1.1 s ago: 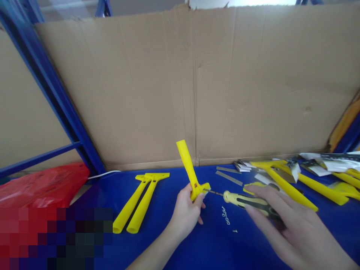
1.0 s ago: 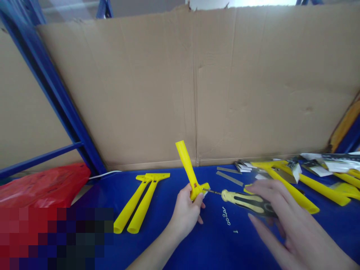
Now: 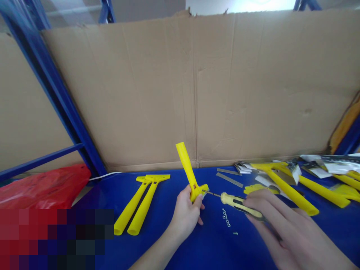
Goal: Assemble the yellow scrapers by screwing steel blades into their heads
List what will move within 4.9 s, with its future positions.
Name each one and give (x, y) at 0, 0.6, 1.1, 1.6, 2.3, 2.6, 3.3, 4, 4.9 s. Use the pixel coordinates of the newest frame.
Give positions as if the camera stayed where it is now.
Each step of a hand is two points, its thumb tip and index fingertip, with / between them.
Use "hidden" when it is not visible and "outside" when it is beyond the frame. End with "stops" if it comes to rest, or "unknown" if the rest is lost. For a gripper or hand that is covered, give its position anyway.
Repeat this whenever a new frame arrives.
yellow scraper: (190, 175) (190, 175) (191, 174) (192, 175) (189, 174) (177, 169) (207, 165) (233, 180) (282, 170)
yellow and black screwdriver: (237, 202) (237, 203) (241, 209) (241, 209) (240, 210) (242, 193) (237, 200) (231, 215) (231, 215)
left hand: (203, 195)/(202, 190) (205, 194)/(203, 190) (203, 195)/(203, 190) (206, 195)/(204, 189) (205, 193)/(202, 188) (198, 182)/(190, 180) (209, 190)/(206, 184) (217, 205)/(214, 199) (193, 180)/(192, 180)
right hand: (258, 212)/(243, 205) (257, 212)/(242, 203) (257, 211)/(245, 208) (261, 213)/(246, 210) (254, 214)/(240, 206) (258, 202)/(244, 190) (243, 200)/(242, 202) (249, 197)/(243, 182) (289, 173)/(283, 171)

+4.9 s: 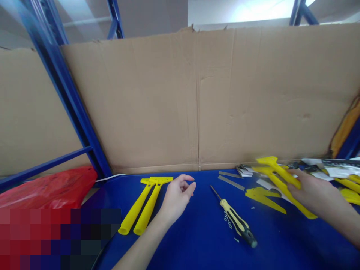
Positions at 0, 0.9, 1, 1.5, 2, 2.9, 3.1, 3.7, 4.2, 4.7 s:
yellow scraper: (283, 173) (301, 192) stops
yellow scraper: (151, 202) (161, 199) (167, 199) (187, 207) (196, 213) (201, 220) (202, 222) (215, 236) (220, 235) (218, 225)
steel blade: (232, 183) (232, 183) (232, 183) (232, 183) (233, 186) (237, 182) (236, 177) (235, 191) (222, 201) (217, 189)
left hand: (196, 182)/(194, 182) (166, 185)/(164, 183) (172, 184)/(170, 181) (198, 184)/(192, 185) (196, 180)/(200, 183) (203, 186)/(199, 180) (206, 191)/(203, 185) (230, 205)/(228, 199) (218, 192)/(224, 201) (211, 186)/(216, 191)
right hand: (289, 176)/(284, 174) (257, 189)/(251, 184) (254, 193)/(249, 189) (243, 187)/(238, 186) (238, 189)/(234, 189) (234, 176)/(230, 177) (232, 171)/(231, 176) (224, 184)/(233, 197) (215, 194)/(221, 213) (218, 193)/(219, 202)

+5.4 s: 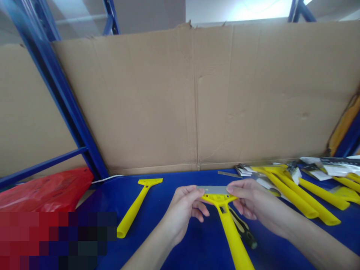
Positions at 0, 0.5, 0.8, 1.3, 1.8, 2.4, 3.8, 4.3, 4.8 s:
yellow scraper: (229, 227) (231, 228) (228, 226) (220, 220) (221, 221) (227, 227) (224, 228) stops
steel blade: (217, 191) (218, 191) (216, 189) (206, 181) (208, 184) (200, 189) hidden hidden hidden
yellow plastic clamp plate: (272, 206) (272, 206) (272, 206) (272, 206) (252, 200) (219, 189) (216, 199) stops
left hand: (207, 189)/(209, 194) (208, 190)/(208, 194) (204, 191)/(203, 191) (195, 185)/(194, 184) (198, 186)/(197, 187) (205, 191)/(206, 194) (207, 192)/(204, 187) (208, 191)/(206, 187) (210, 193)/(207, 188)
right hand: (223, 187)/(228, 198) (224, 188)/(229, 198) (226, 181)/(227, 192) (261, 196)/(256, 192) unknown

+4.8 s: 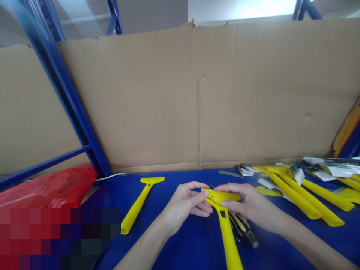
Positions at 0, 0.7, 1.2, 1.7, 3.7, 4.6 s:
yellow and black screwdriver: (237, 221) (237, 221) (237, 221) (237, 221) (237, 221) (230, 200)
yellow scraper: (226, 227) (227, 232) (227, 233) (228, 233) (219, 225) (216, 221)
yellow plastic clamp plate: (220, 197) (222, 202) (223, 203) (222, 204) (212, 194) (209, 191)
left hand: (212, 192)/(209, 187) (213, 195)/(211, 190) (214, 195)/(212, 191) (214, 198)/(212, 192) (202, 191)/(200, 184) (199, 188)/(198, 182)
right hand: (220, 203)/(212, 191) (220, 202)/(215, 200) (221, 210)/(220, 203) (220, 204)/(217, 195) unknown

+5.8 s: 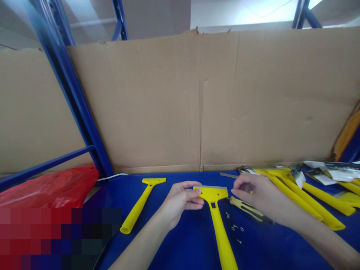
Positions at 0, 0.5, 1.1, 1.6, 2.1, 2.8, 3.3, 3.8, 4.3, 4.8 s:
yellow scraper: (218, 224) (220, 226) (221, 226) (222, 222) (219, 221) (234, 223) (227, 166) (207, 171) (204, 168) (206, 170)
steel blade: (211, 187) hidden hidden hidden hidden hidden hidden (218, 194) (214, 192) (213, 195)
yellow plastic clamp plate: (211, 194) (211, 199) (213, 199) (212, 194) (212, 191) (220, 196) hidden hidden hidden hidden
left hand: (202, 190)/(200, 184) (205, 193)/(204, 186) (207, 194)/(205, 186) (208, 190)/(203, 183) (207, 189)/(203, 185) (200, 199)/(213, 193) (207, 191)/(212, 190) (209, 190)/(209, 193) (204, 188)/(207, 190) (206, 192)/(208, 194)
right hand: (232, 191)/(233, 196) (208, 191)/(207, 193) (206, 195)/(209, 190) (209, 188)/(209, 190) (210, 190)/(205, 186) (218, 193)/(213, 192) (222, 176)/(217, 188) (222, 172)/(221, 187) (222, 177)/(217, 180) (218, 181)/(215, 182)

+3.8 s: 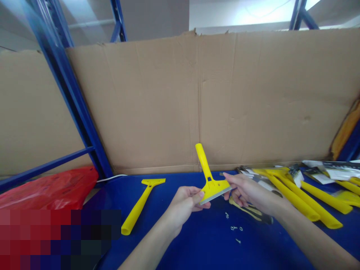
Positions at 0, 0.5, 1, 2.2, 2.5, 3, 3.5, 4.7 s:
yellow scraper: (206, 171) (204, 168) (205, 171) (206, 178) (207, 178) (206, 177) (210, 177) (212, 176)
steel blade: (218, 194) (214, 192) (213, 196) (216, 206) (218, 206) (218, 205) (214, 213) hidden
left hand: (209, 190)/(209, 193) (204, 189)/(207, 190) (206, 192)/(208, 195) (207, 207)/(209, 206) (212, 208)/(209, 206) (211, 212)/(212, 206) (221, 213)/(215, 208) (219, 214)/(215, 209)
right hand: (221, 172)/(221, 187) (222, 177)/(217, 180) (218, 181)/(215, 182) (239, 224)/(238, 232) (237, 215)/(238, 225) (230, 197)/(231, 204) (218, 201)/(217, 207) (215, 203)/(215, 202)

